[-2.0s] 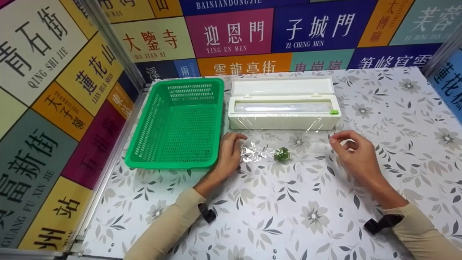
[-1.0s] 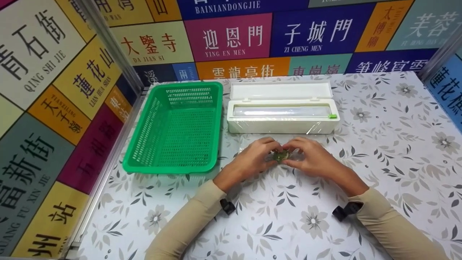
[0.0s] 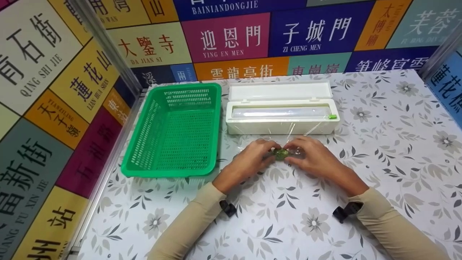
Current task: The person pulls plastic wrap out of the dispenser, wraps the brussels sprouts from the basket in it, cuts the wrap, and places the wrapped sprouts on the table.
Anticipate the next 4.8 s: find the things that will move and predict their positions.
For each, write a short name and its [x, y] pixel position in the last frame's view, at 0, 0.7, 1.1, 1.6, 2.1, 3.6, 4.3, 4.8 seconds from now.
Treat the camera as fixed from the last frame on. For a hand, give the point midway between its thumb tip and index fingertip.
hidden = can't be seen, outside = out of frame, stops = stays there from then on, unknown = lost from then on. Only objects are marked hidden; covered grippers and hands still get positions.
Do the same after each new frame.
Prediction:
brussels sprout: [281, 153] [280, 148] [280, 145] [279, 141] [280, 139] stops
sheet of clear plastic wrap: [282, 145] [281, 143] [280, 141] [282, 140] [282, 139] [284, 139] [290, 141] [292, 141]
left hand: [282, 151] [281, 146] [281, 141] [281, 138] [278, 134] [280, 136] [282, 138] [283, 138]
right hand: [288, 152] [288, 144] [290, 141] [290, 137] [291, 134] [291, 134] [316, 116] [331, 115]

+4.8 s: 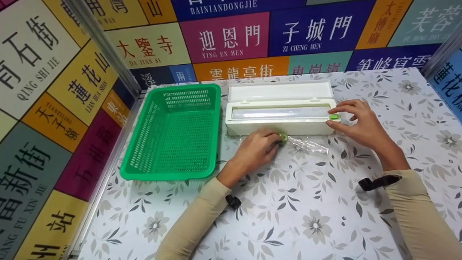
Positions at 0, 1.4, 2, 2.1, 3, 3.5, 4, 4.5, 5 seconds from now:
left hand: [284, 139] [341, 115] [341, 115] [339, 115] [322, 115] [301, 114] [290, 114] [283, 115] [264, 115]

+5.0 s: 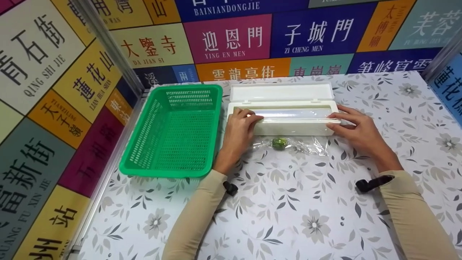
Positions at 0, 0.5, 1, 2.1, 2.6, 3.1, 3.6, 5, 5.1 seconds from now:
left hand: [265, 115] [259, 115] [253, 115] [248, 113] [238, 114] [243, 116] [245, 122] [247, 137] [248, 139]
right hand: [333, 119] [333, 119] [333, 119] [334, 120] [333, 120] [334, 118] [334, 121] [336, 140] [336, 144]

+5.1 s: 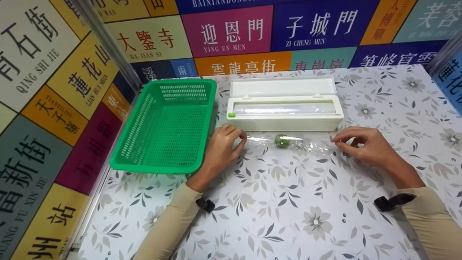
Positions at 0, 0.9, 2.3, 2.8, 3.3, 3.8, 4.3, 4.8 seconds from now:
brussels sprout: [282, 142] [282, 140] [282, 140] [283, 140] [283, 141] [283, 142] [281, 147] [283, 153]
sheet of clear plastic wrap: [287, 142] [285, 141] [285, 142] [285, 141] [286, 142] [285, 143] [289, 157] [287, 163]
left hand: [249, 135] [249, 138] [249, 140] [248, 135] [279, 138] [286, 138] [284, 144] [286, 149]
right hand: [339, 140] [331, 149] [331, 150] [332, 148] [313, 136] [295, 142] [296, 145] [291, 155]

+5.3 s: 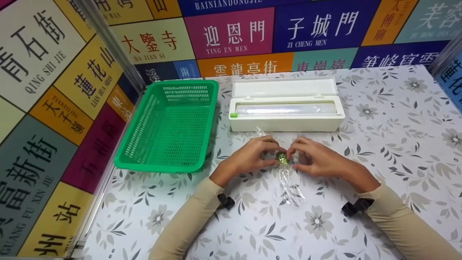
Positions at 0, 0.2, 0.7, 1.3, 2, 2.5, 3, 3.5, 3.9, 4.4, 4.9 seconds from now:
brussels sprout: [283, 158] [280, 156] [285, 165] [286, 169] [286, 171] [285, 167] [285, 164] [284, 163] [286, 161] stops
sheet of clear plastic wrap: [285, 167] [284, 167] [284, 155] [284, 156] [285, 155] stops
right hand: [293, 162] [290, 167] [292, 165] [292, 158] [292, 163] [291, 154] [291, 151] stops

